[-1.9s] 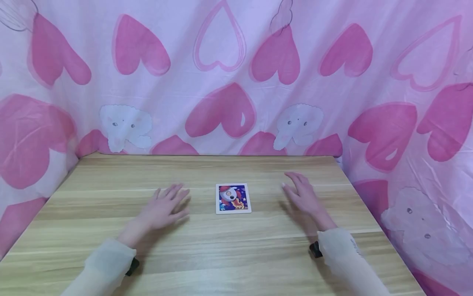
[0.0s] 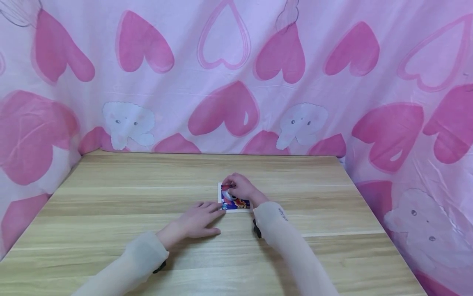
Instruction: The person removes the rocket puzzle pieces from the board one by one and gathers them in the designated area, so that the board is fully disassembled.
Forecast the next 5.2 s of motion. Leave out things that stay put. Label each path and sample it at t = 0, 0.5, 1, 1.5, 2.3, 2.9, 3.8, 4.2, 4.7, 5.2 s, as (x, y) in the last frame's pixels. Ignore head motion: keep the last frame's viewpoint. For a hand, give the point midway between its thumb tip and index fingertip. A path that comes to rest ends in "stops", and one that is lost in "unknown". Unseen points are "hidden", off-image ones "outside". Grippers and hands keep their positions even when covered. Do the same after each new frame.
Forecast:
red and pink corner puzzle piece: (225, 187) (226, 187) (226, 187) (226, 186) (232, 186) (250, 186) (264, 191) stops
right hand: (226, 189) (226, 190) (225, 190) (225, 188) (231, 185) (252, 187) (265, 190) (258, 187) (236, 189) (233, 191)

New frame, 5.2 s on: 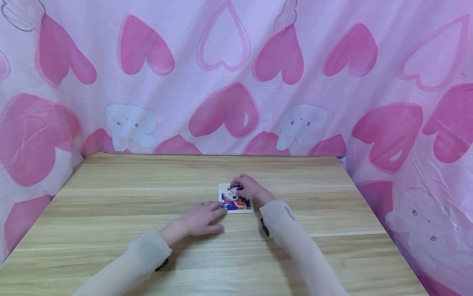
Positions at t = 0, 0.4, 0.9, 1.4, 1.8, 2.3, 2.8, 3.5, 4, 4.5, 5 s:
white, red and blue edge puzzle piece: (234, 189) (234, 189) (234, 189) (234, 189) (235, 187) (245, 186) (265, 190) (279, 194) (279, 194) stops
right hand: (234, 191) (234, 191) (234, 191) (235, 191) (236, 187) (248, 186) (268, 188) (281, 190) (281, 190) (264, 187) (245, 190)

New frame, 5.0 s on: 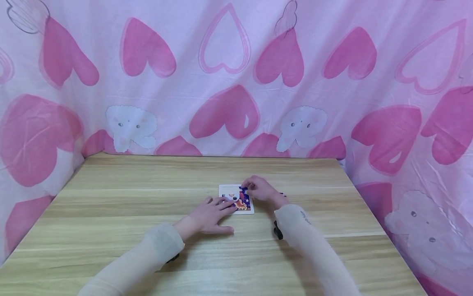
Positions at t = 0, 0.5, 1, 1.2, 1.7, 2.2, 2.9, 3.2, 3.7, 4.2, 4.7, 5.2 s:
dark blue starry corner puzzle piece: (244, 190) (244, 190) (244, 190) (244, 190) (243, 189) (244, 189) (248, 189) (263, 189) (285, 194) (299, 196) stops
right hand: (245, 191) (242, 191) (242, 192) (242, 192) (242, 192) (243, 191) (250, 186) (265, 186) (289, 191) (302, 193) (303, 193) (286, 188)

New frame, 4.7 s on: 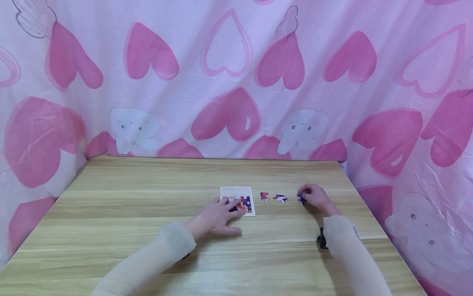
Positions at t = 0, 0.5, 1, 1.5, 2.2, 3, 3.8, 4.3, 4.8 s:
blue and pale pink edge puzzle piece: (227, 198) (227, 198) (227, 198) (227, 198) (227, 199) (228, 199) (247, 201) (263, 210) (269, 212)
right hand: (303, 195) (287, 190) (253, 192) (236, 197) (233, 200) (233, 197) (252, 199) (267, 207) (274, 211)

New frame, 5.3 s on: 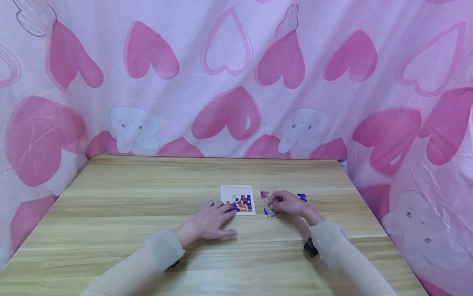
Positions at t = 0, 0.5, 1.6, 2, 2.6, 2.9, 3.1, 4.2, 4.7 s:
white puzzle piece with black spot: (237, 200) (237, 200) (237, 199) (238, 199) (238, 199) (243, 196) (247, 198) (286, 210) (285, 210)
right hand: (272, 206) (249, 197) (239, 198) (239, 198) (242, 194) (246, 192) (252, 194) (289, 206) (287, 206)

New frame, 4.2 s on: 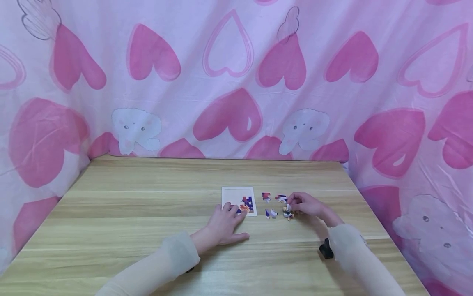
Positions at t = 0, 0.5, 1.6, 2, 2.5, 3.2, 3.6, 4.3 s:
dark blue and red edge puzzle piece: (248, 201) (248, 201) (248, 201) (248, 201) (248, 200) (251, 200) (261, 205) (280, 207)
right hand: (291, 207) (289, 208) (255, 198) (247, 200) (247, 201) (252, 200) (260, 204) (281, 205)

